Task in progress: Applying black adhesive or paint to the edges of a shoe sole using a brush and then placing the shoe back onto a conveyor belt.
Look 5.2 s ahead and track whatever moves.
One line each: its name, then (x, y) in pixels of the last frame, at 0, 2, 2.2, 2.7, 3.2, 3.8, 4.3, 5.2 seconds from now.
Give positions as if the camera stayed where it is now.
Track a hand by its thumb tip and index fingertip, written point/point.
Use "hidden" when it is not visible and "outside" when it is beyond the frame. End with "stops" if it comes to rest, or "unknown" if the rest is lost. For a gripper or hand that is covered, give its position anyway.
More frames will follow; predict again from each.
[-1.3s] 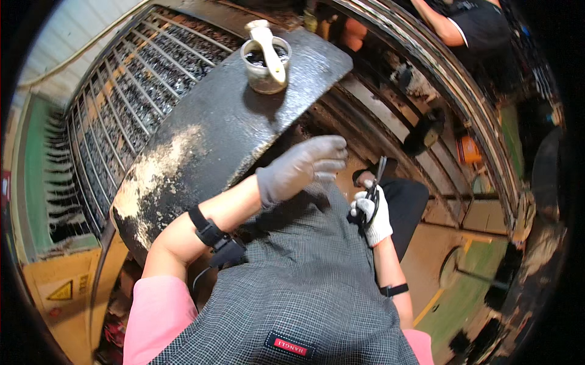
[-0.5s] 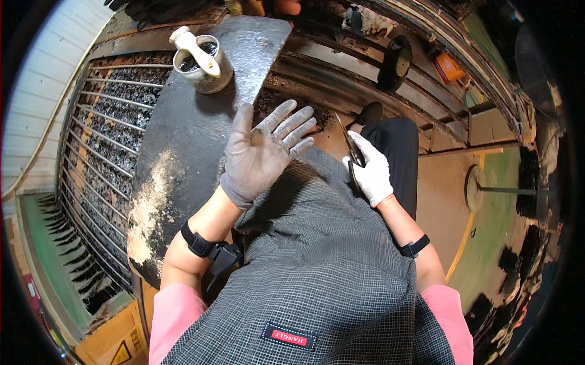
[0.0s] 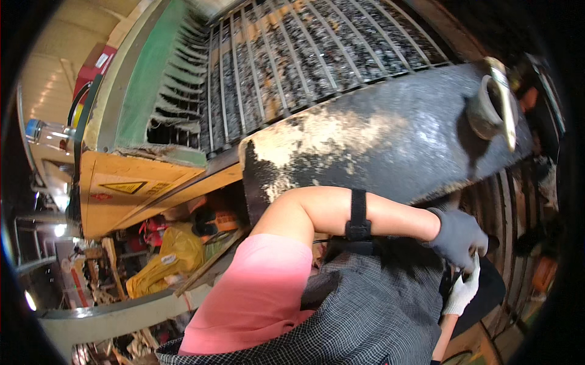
black-handled metal scissors: (464, 272) (462, 289) (461, 278) (460, 269) (466, 270) (459, 268) stops
left hand: (468, 268)/(477, 252) (478, 211)/(484, 200) (474, 215)/(482, 202) (469, 218)/(480, 200) (465, 221)/(478, 196) (462, 222)/(475, 192) stops
right hand: (460, 269)/(475, 255) (449, 291)/(468, 286) (447, 282)/(475, 270) (447, 276)/(474, 263) (451, 278)/(479, 266) (446, 277)/(472, 264) stops

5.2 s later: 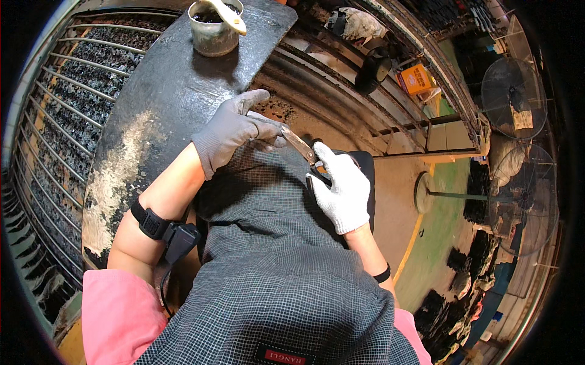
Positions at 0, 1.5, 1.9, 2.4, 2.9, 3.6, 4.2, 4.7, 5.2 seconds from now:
black-handled metal scissors: (311, 157) (311, 158) (309, 160) (311, 159) (319, 156) (310, 157) (330, 150) (310, 158) (309, 157)
left hand: (273, 130)/(265, 98) (273, 128)/(265, 94) (275, 135)/(270, 93) (275, 130)/(269, 91) stops
right hand: (313, 174)/(319, 145) (310, 175)/(319, 145) (311, 177)/(316, 149) (308, 177)/(316, 148) (315, 174)/(325, 145) (311, 176)/(317, 145) (320, 169)/(333, 146) (308, 178)/(317, 146) (309, 177)/(317, 146)

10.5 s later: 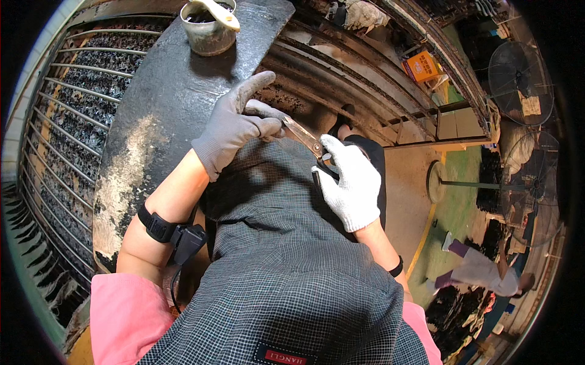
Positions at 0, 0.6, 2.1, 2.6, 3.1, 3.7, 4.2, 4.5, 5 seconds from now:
black-handled metal scissors: (317, 149) (315, 150) (307, 146) (309, 147) (332, 140) (329, 143) (328, 144) (295, 166) (322, 145)
left hand: (278, 127)/(270, 80) (278, 128)/(274, 75) (273, 127)/(262, 76) (273, 127)/(263, 77) (269, 121)/(261, 77) (234, 68)/(285, 71) (205, 120)/(281, 75) (230, 203)/(284, 77) (233, 203)/(283, 82)
right hand: (318, 169)/(325, 140) (320, 172)/(325, 142) (309, 172)/(320, 140) (309, 170)/(321, 139) (324, 160)/(338, 134) (324, 163)/(335, 139) (323, 168)/(334, 134) (299, 189)/(304, 150) (318, 170)/(329, 134)

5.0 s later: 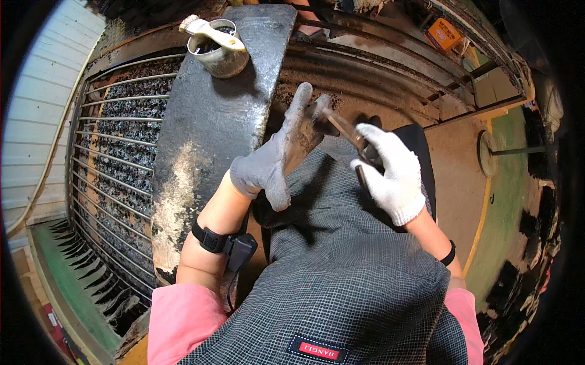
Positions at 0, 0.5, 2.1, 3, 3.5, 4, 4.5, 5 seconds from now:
black-handled metal scissors: (357, 140) (336, 153) (349, 145) (371, 130) (347, 145) stops
left hand: (272, 212)/(304, 86) (285, 214)/(306, 87) (301, 132)/(273, 82) (308, 137)/(285, 76) stops
right hand: (358, 165)/(361, 128) (346, 177)/(344, 140) (359, 168)/(358, 136) (373, 153)/(377, 122) (357, 168)/(358, 135) stops

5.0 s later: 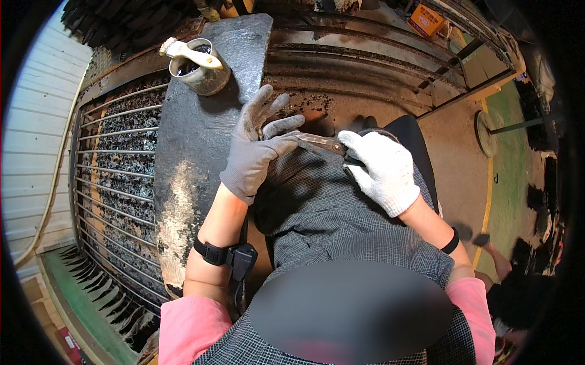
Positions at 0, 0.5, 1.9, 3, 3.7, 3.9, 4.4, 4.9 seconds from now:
black-handled metal scissors: (336, 146) (362, 125) (325, 167) (378, 130) (399, 122) (394, 117) stops
left hand: (294, 142)/(269, 89) (295, 142)/(270, 89) (247, 145)/(285, 94) (298, 138)/(287, 105) (287, 135)/(290, 123) (263, 123)/(271, 112) (259, 114)/(268, 105) (251, 110)/(263, 101)
right hand: (351, 166)/(345, 136) (366, 146)/(369, 118) (339, 179)/(330, 152) (381, 146)/(382, 124) (400, 130)/(401, 126) (396, 127)/(398, 122) stops

